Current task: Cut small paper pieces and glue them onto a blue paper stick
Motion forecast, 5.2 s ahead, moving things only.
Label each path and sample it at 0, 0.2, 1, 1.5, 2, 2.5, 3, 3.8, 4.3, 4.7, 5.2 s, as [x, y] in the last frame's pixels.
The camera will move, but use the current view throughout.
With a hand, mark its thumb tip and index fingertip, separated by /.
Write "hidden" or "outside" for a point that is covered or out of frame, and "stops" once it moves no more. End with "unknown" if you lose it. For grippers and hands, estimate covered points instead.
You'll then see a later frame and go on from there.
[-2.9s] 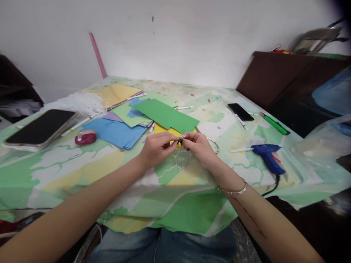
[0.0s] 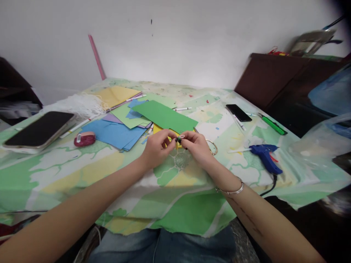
small yellow and green paper tassel on white string: [179, 140] [180, 138] [179, 140] [177, 140] [176, 140] [174, 138] [176, 134] [169, 125] [170, 119] [171, 112] [177, 91]
left hand: [174, 140]/[177, 141] [178, 143]/[178, 136] [176, 139]/[179, 138] [173, 138]/[177, 139] [171, 138]/[176, 140] [170, 137]/[174, 138] [174, 139]/[174, 134] [169, 135]/[165, 129] [171, 136]/[169, 134] [165, 140]/[164, 141] [126, 124]/[123, 124]
right hand: [180, 141]/[180, 141] [181, 141]/[181, 139] [179, 142]/[177, 141] [177, 142]/[175, 141] [176, 142]/[174, 142] [177, 138]/[176, 136] [178, 130]/[177, 131] [179, 109]/[174, 106] [180, 77]/[178, 78] [183, 71]/[180, 72] [211, 55]/[207, 56]

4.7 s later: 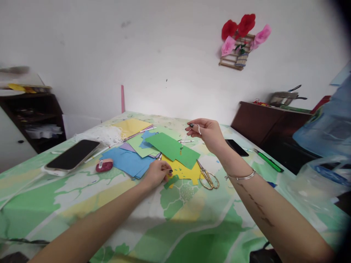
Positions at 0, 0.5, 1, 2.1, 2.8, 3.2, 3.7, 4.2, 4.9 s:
small yellow and green paper tassel on white string: [182, 150] [185, 134] [230, 131] [177, 134] [173, 133] [175, 133] [175, 135] [174, 135] [192, 126]
blue paper stick with black dots: hidden [150, 134] [150, 134] [150, 134] [150, 134] [150, 134] [150, 134] [150, 134] [157, 134]
left hand: [172, 171]/[172, 171] [142, 154]/[139, 154] [125, 141]/[125, 145] [182, 125]/[182, 128] [179, 127]/[177, 128] [179, 127]/[177, 129] [179, 127]/[178, 130] [158, 123]/[157, 124] [158, 133]/[154, 138]
right hand: [191, 125]/[189, 124] [209, 116]/[206, 115] [230, 111]/[228, 110] [188, 130]/[189, 129] [173, 132]/[172, 131] [175, 133]/[171, 130] [175, 131]/[172, 131] [175, 131]/[172, 132] [191, 120]/[189, 121]

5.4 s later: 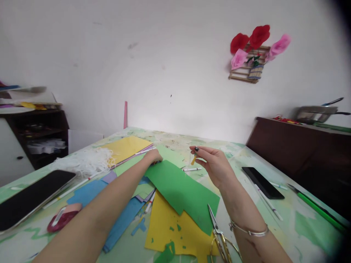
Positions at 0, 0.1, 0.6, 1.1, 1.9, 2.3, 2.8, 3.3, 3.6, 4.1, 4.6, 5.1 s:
small yellow and green paper tassel on white string: [194, 159] [195, 157] [214, 157] [202, 161] [208, 160] [209, 161] [205, 162] [207, 163] [207, 162] [208, 160] [227, 158] [207, 168]
blue paper stick with black dots: [158, 152] [160, 151] [169, 139] [186, 174] [177, 187] [175, 188] [179, 186] [180, 182] [179, 178] [179, 178] [179, 181] [170, 188]
left hand: [162, 161]/[160, 161] [162, 157]/[159, 158] [171, 135]/[169, 133] [189, 165]/[191, 160] [187, 178]/[188, 169] [187, 179]/[188, 172] [188, 178]/[189, 170] [188, 171]/[188, 163] [188, 170]/[189, 155] [187, 170]/[188, 153] [185, 172]/[188, 155] [178, 169]/[181, 158]
right hand: [196, 148]/[192, 147] [196, 149]/[192, 147] [206, 146]/[201, 147] [200, 150]/[195, 149] [209, 146]/[205, 143] [209, 147]/[205, 143] [204, 149]/[201, 146] [205, 149]/[201, 146] [207, 148]/[203, 145] [205, 148]/[203, 147] [217, 143]/[214, 143] [196, 158]/[193, 159]

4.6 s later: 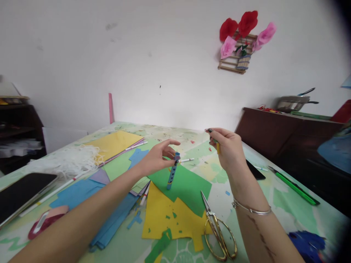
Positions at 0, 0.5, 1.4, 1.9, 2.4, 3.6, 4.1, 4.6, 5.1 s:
small yellow and green paper tassel on white string: [218, 146] [200, 157] [177, 169] [171, 168] [173, 167] [173, 184] stops
blue paper stick with black dots: [173, 172] [163, 180] [161, 187] [163, 187] [162, 181] [171, 174] stops
gold-handled scissors: [215, 225] [215, 225] [215, 225] [215, 225] [215, 225] [215, 225] [215, 228] [220, 209] [200, 202]
left hand: [178, 163]/[180, 146] [171, 161]/[174, 150] [163, 170]/[174, 159] [165, 170]/[170, 159] [166, 165]/[166, 158] [171, 177]/[178, 176] [170, 177]/[178, 174] [168, 172]/[177, 171] [170, 175]/[176, 176]
right hand: [208, 132]/[205, 132] [189, 148]/[186, 150] [177, 160]/[175, 161] [170, 159]/[168, 159] [172, 159]/[170, 158] [245, 247]/[242, 244] [218, 229]/[216, 220] [220, 215]/[216, 206] [196, 203]/[204, 208]

